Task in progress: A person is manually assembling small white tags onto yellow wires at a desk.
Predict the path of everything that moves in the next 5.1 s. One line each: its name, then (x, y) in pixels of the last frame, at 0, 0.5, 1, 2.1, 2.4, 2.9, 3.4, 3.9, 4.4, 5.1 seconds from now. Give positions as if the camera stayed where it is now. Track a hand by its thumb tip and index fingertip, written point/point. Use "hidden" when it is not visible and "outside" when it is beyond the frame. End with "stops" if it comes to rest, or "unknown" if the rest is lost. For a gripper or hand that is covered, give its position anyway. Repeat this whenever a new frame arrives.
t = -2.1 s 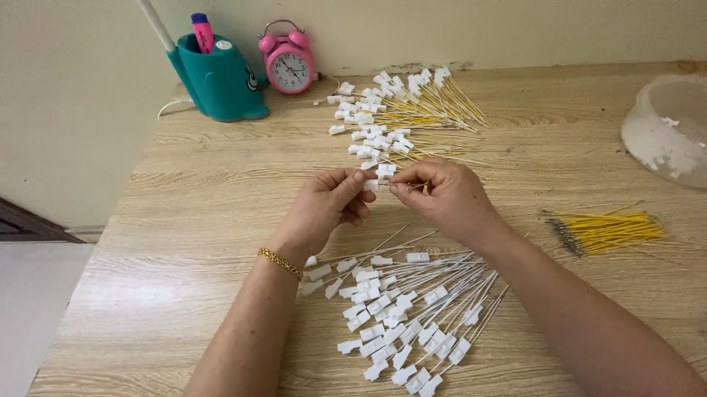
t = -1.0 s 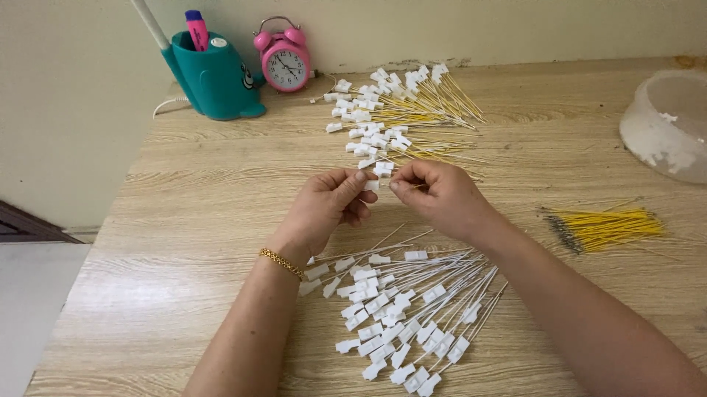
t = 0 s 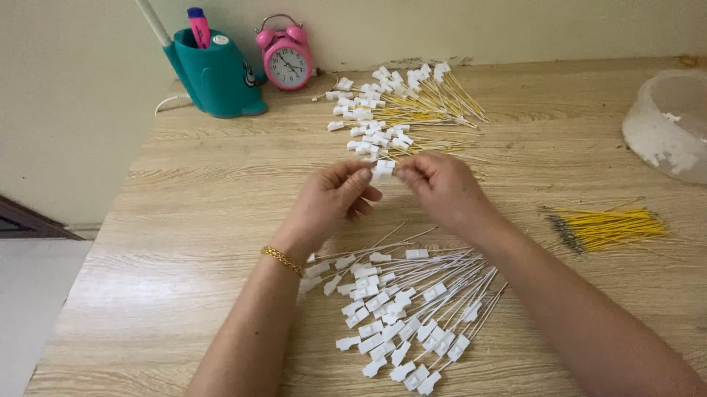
white connector with white wire: hidden hidden hidden (371, 226) (370, 221) (370, 214) (377, 192) (380, 187) (379, 187) (387, 192)
thin yellow wire: (402, 169) (419, 154) (406, 169) (394, 205) (400, 187) (404, 185) (404, 182) (402, 184) (398, 187) (397, 191)
left hand: (368, 171)/(373, 169) (318, 304)/(322, 246) (370, 245)/(377, 220) (380, 204)/(386, 185) (377, 224)/(374, 200) (367, 223)/(370, 209) (379, 202)/(378, 184) (374, 190)/(377, 178) (374, 190)/(377, 179) (383, 195)/(384, 184)
right hand: (406, 176)/(399, 178) (425, 155)/(417, 153) (429, 208)/(406, 182) (400, 208)/(397, 210) (403, 191)/(403, 195) (401, 196)/(397, 191) (401, 189)/(397, 184) (400, 190)/(399, 186) (401, 189)/(401, 188) (398, 194)/(400, 196)

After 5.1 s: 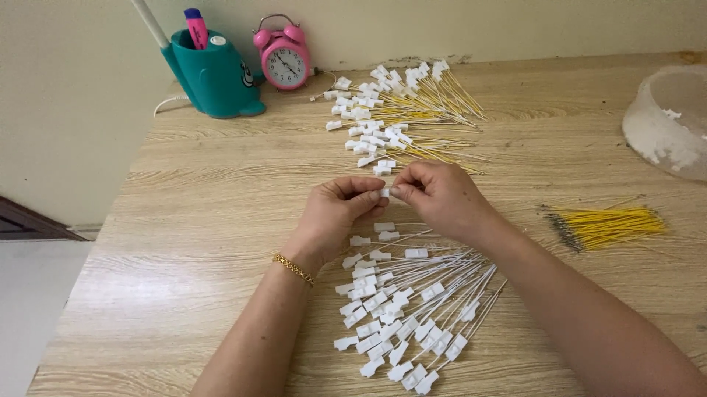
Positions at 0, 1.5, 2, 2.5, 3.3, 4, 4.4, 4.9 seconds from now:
white connector with white wire: (383, 226) (380, 222) (373, 196) (365, 185) (372, 187) (377, 189) stops
small bunch of yellow wires: hidden (581, 213) (562, 158) (407, 180) (411, 182) (420, 175) (420, 179) (416, 180)
left hand: (381, 195)/(381, 183) (377, 231)/(386, 227) (371, 198)/(380, 196) (367, 185)/(371, 180) (378, 195)/(380, 197) (370, 189)/(379, 183) (369, 186)/(378, 181) (372, 181)/(385, 188)
right hand: (396, 194)/(398, 196) (579, 216)/(575, 218) (557, 161)/(550, 165) (399, 188)/(399, 192) (390, 193)/(393, 194) (403, 189)/(403, 192) stops

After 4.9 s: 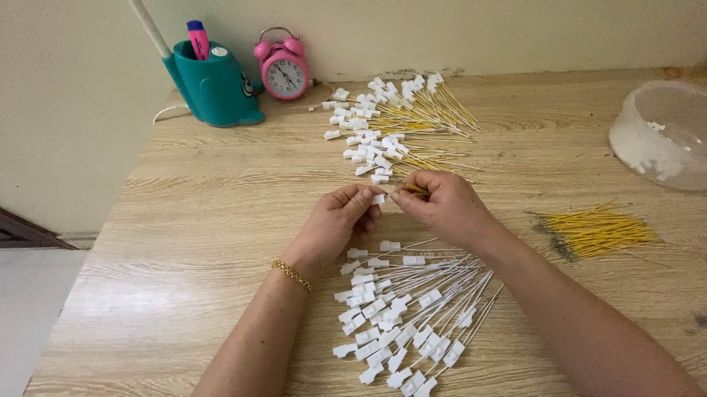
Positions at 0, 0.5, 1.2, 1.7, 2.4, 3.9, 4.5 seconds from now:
white connector with white wire: (378, 200) (376, 198) (381, 196) (357, 195) (357, 195) hidden hidden
white connector with white wire: (389, 246) (389, 246) (389, 246) (389, 246) (391, 226) (373, 196) (377, 198)
small bunch of yellow wires: (414, 189) (414, 189) (408, 187) (414, 159) (410, 182) (423, 181) (418, 186)
left hand: (370, 189)/(383, 196) (368, 187)/(379, 193) (373, 186)/(381, 195) (381, 218)/(372, 171) (392, 236)/(394, 226) (370, 195)/(374, 187) (372, 198)/(378, 188)
right hand: (400, 201)/(401, 206) (402, 199)/(398, 201) (396, 196)/(395, 197) (418, 167)/(410, 172) (407, 188)/(402, 190) (405, 198)/(404, 193) (396, 199)/(398, 195)

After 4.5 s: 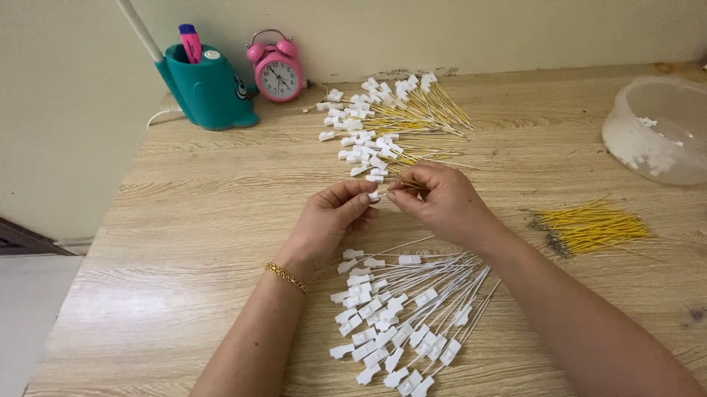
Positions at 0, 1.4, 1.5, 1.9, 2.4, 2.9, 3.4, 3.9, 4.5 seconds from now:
white connector with white wire: (352, 254) (352, 254) (352, 254) (352, 254) (352, 254) (352, 254) (352, 254) (352, 254) (357, 221)
small bunch of yellow wires: (412, 185) (416, 184) (416, 184) (411, 186) (408, 189) (400, 193) (398, 185) (389, 231) (405, 203)
left hand: (367, 198)/(373, 187) (367, 201)/(375, 188) (368, 202)/(376, 188) (370, 201)/(376, 189) (370, 202)/(375, 190) (372, 204)/(376, 194) (370, 201)/(373, 184) (350, 199)/(355, 182) (350, 187)/(361, 185)
right hand: (390, 198)/(392, 194) (397, 198)/(403, 194) (396, 198)/(401, 197) (397, 197)/(397, 199) (395, 199)/(401, 199) (392, 201)/(393, 200) (399, 200)/(393, 199) (390, 250)/(386, 246) (404, 231)/(417, 228)

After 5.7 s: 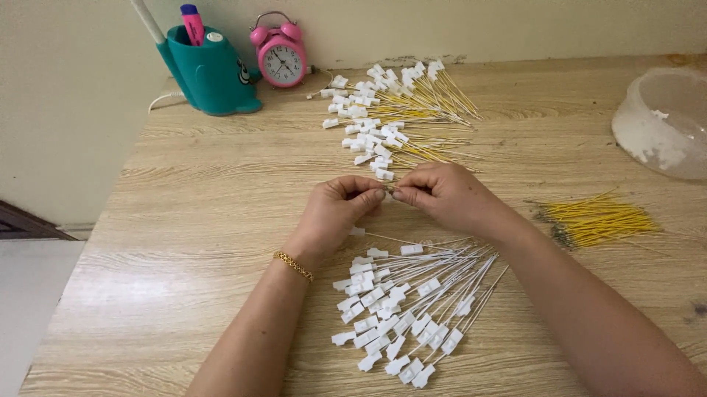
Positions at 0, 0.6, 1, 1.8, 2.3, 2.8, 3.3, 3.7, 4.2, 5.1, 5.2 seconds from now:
white connector with white wire: (382, 193) (379, 192) (373, 188) (372, 185) (374, 185) (381, 188) (381, 190) (378, 187) (356, 181) stops
white connector with white wire: (357, 232) (357, 232) (357, 232) (357, 232) (357, 232) (357, 232) (357, 232) (357, 232) (357, 232) (362, 196) (368, 191)
small bunch of yellow wires: (399, 186) (413, 180) (417, 179) (417, 177) (413, 184) (414, 180) (406, 181) (400, 175) (409, 162) (417, 176) (416, 179)
left hand: (385, 196)/(385, 189) (383, 194)/(380, 185) (375, 193)/(371, 174) (364, 183)/(366, 172) (368, 184)/(369, 172) (375, 188)/(372, 178) (377, 189)/(375, 180) (373, 187)/(370, 176) (364, 211)/(361, 195) (363, 204)/(367, 191) (369, 201)/(371, 188)
right hand: (395, 194)/(391, 196) (400, 191)/(398, 189) (403, 190)/(402, 188) (401, 190)/(404, 188) (398, 192)/(403, 189) (399, 188)/(399, 190) (398, 189)/(398, 191) (398, 178)/(397, 187) (410, 169)/(408, 177) (399, 190)/(392, 186) (398, 193)/(393, 189)

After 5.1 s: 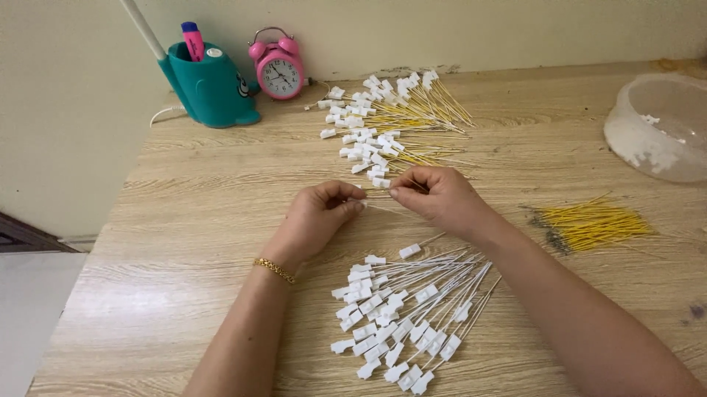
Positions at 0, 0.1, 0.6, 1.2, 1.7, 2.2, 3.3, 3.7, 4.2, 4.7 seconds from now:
white connector with white wire: (360, 204) (366, 200) (371, 197) (370, 193) (375, 198) (376, 197) (367, 202) (367, 202) hidden hidden
white connector with white wire: (410, 251) (410, 251) (410, 251) (410, 251) (410, 251) (410, 251) (410, 248) (410, 247) (379, 202) (373, 194)
small bunch of yellow wires: (413, 184) (412, 187) (411, 190) (413, 188) (410, 193) (408, 189) (409, 164) (407, 172) (408, 173) (409, 190)
left hand: (361, 212)/(364, 199) (367, 209)/(368, 197) (367, 198)/(369, 186) (364, 192)/(364, 180) (371, 196)/(370, 183) (371, 196)/(370, 182) (417, 257)/(412, 232) (411, 257)/(409, 241) (375, 210)/(381, 195) (362, 191)/(371, 187)
right hand: (396, 197)/(389, 194) (395, 200)/(390, 197) (395, 201)/(393, 200) (397, 200)/(395, 199) (392, 203)/(394, 200) (397, 200)/(396, 202) (411, 164)/(402, 168) (401, 178)/(396, 174) (399, 178)/(397, 173) (392, 201)/(392, 193)

